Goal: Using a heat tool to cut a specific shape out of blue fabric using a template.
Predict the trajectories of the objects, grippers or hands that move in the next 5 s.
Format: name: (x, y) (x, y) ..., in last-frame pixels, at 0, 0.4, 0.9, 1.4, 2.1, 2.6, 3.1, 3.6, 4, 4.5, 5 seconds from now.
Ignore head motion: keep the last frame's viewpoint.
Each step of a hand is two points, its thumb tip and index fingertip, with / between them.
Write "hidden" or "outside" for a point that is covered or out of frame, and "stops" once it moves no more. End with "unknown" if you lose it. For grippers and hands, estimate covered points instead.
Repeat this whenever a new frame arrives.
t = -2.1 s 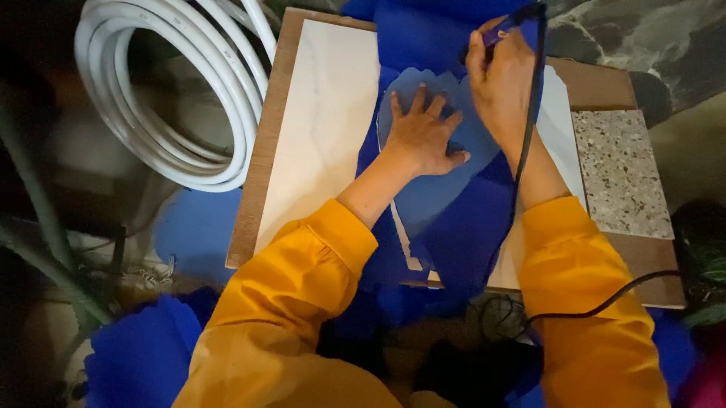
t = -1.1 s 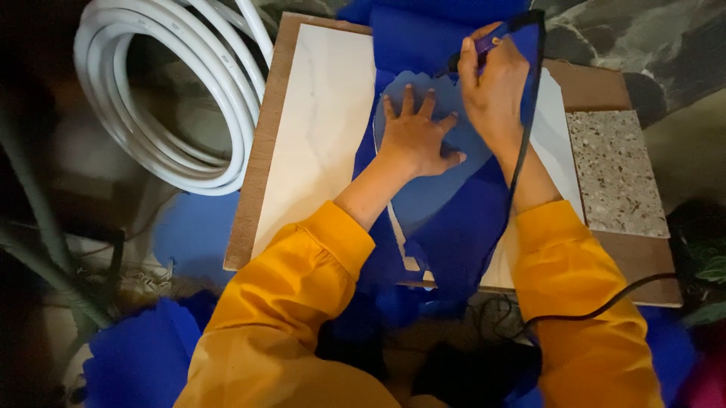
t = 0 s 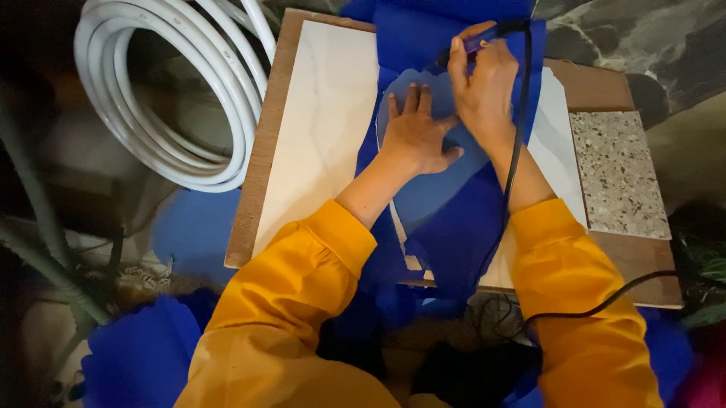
blue corded soldering iron: (474, 45) (470, 45) (459, 45) (454, 47) (457, 40) (458, 37) (468, 32) (451, 42) (443, 45) (440, 49) (436, 52)
left hand: (461, 147)/(455, 113) (462, 150)/(455, 112) (461, 149)/(451, 115) (460, 150)/(444, 105) (460, 171)/(447, 113) (463, 172)/(449, 114) (462, 171)/(447, 116) (465, 170)/(449, 115) stops
right hand: (455, 42)/(458, 43) (452, 42)/(454, 38) (440, 42)/(443, 36) (434, 44)/(435, 46) (434, 41)/(432, 40) (437, 35)/(437, 34) (448, 27)/(449, 28) (430, 38)/(433, 41) (421, 42)/(424, 42) (420, 46)/(422, 50) (415, 49)/(418, 49)

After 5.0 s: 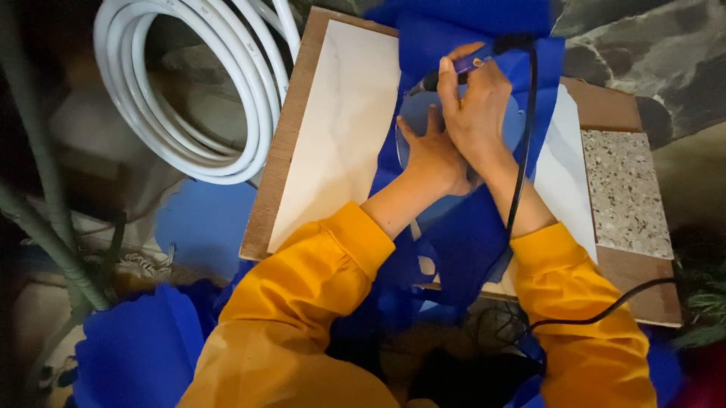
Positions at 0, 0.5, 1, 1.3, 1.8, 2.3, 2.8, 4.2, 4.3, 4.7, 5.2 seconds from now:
blue corded soldering iron: (465, 66) (464, 67) (468, 61) (482, 57) (477, 59) (470, 63) (465, 66) (494, 57) stops
left hand: (481, 179)/(468, 119) (475, 184)/(467, 129) (475, 185)/(464, 130) (471, 187)/(462, 126) (476, 184)/(463, 131) (475, 184)/(462, 133) (476, 183)/(463, 129) (479, 169)/(463, 114) stops
right hand: (444, 61)/(447, 62) (445, 64)/(447, 66) (449, 58)/(451, 61) (464, 54)/(466, 51) (456, 53)/(459, 55) (450, 57)/(453, 64) (448, 60)/(450, 63) (473, 54)/(472, 56) (474, 53)/(475, 55) (474, 54)/(473, 56) (479, 51)/(478, 53)

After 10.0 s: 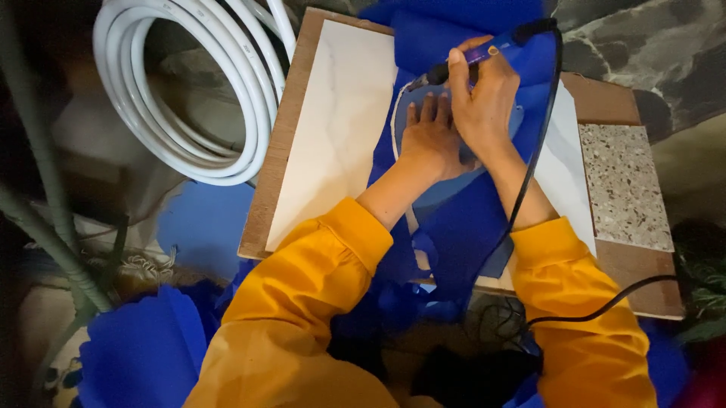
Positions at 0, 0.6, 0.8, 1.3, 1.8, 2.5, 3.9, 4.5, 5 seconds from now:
blue corded soldering iron: (476, 56) (479, 58) (596, 34) (662, 225) (622, 210) stops
light blue petal template: (448, 156) (448, 156) (448, 156) (448, 156) (448, 156) (448, 156) (455, 163) (483, 121) hidden
dark blue fabric sheet: (468, 219) (468, 219) (468, 219) (468, 219) (468, 219) (474, 214) (534, 250) (512, 240) outside
left hand: (476, 162)/(457, 108) (479, 159)/(460, 103) (478, 160)/(459, 110) (467, 168)/(455, 110) (460, 149)/(457, 112) (464, 167)/(456, 122) (428, 128)/(389, 86) (415, 23)/outside unknown
right hand: (455, 53)/(456, 57) (456, 56)/(456, 58) (561, 21)/(562, 11) (663, 238)/(648, 216) (664, 211)/(658, 174) (467, 87)/(458, 77) (515, 183)/(531, 141) (518, 121)/(519, 116) (642, 159)/(658, 140)

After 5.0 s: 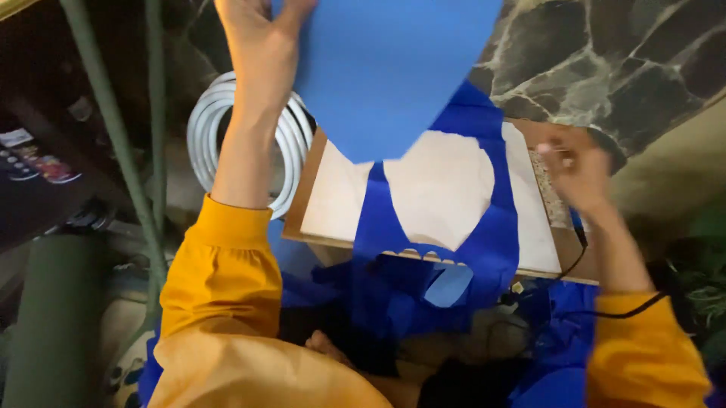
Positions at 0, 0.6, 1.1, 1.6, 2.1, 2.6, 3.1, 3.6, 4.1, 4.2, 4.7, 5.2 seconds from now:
light blue petal template: (388, 51) (478, 130) (470, 131) (493, 167) (498, 165) (457, 176) (573, 117) (537, 155) (501, 133) (465, 161) (378, 202) (378, 202)
dark blue fabric petal: hidden hidden hidden hidden hidden (459, 140) (468, 112) (343, 35) (272, 37) (297, 75) (540, 181) (647, 172)
left hand: outside (400, 90)/(398, 88) (397, 105)/(396, 105) (400, 122)/(419, 125) (408, 139)/(414, 136) (454, 100)/(460, 99) (421, 52)/(426, 58) outside outside outside outside (611, 161)/(630, 13)
right hand: (544, 150)/(550, 137) (560, 127)/(598, 83) (553, 122)/(582, 111) (588, 114)/(585, 110) (585, 118)/(588, 112) (539, 132)/(520, 103) (637, 125)/(613, 127) (623, 139)/(594, 165) (587, 115)/(572, 117) (538, 134)/(536, 129) outside/(557, 126) outside

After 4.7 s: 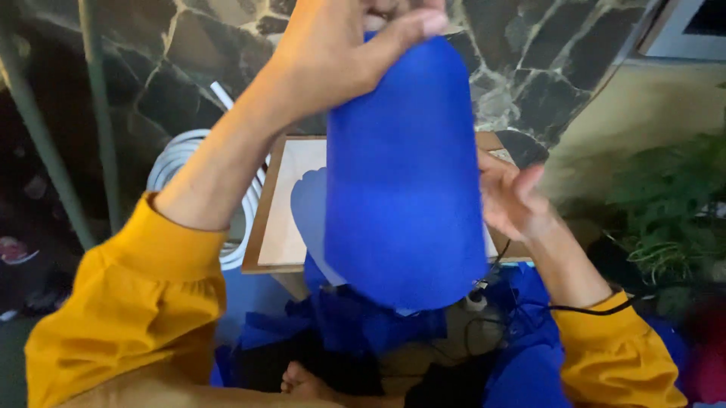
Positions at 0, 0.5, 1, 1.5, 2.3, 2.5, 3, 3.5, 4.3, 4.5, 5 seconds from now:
dark blue fabric petal: (404, 181) (490, 165) (466, 209) (468, 236) (419, 246) (419, 248) (424, 252) (425, 246) (417, 258) stops
left hand: (428, 22)/(431, 11) (453, 160)/(432, 67) (439, 170)/(465, 152) (426, 182)/(464, 145) (407, 200)/(405, 194) (418, 193)/(417, 191) (406, 196)/(412, 189) (390, 197)/(407, 185) (403, 202)/(414, 194) stops
right hand: (539, 167)/(441, 145) (549, 156)/(566, 121) (520, 184)/(518, 172) (508, 176)/(500, 166) (453, 200)/(455, 192) (449, 206)/(446, 194) (460, 204)/(462, 187) (516, 202)/(491, 202) (432, 208)/(425, 197) (425, 210)/(421, 196) (426, 203)/(422, 198)

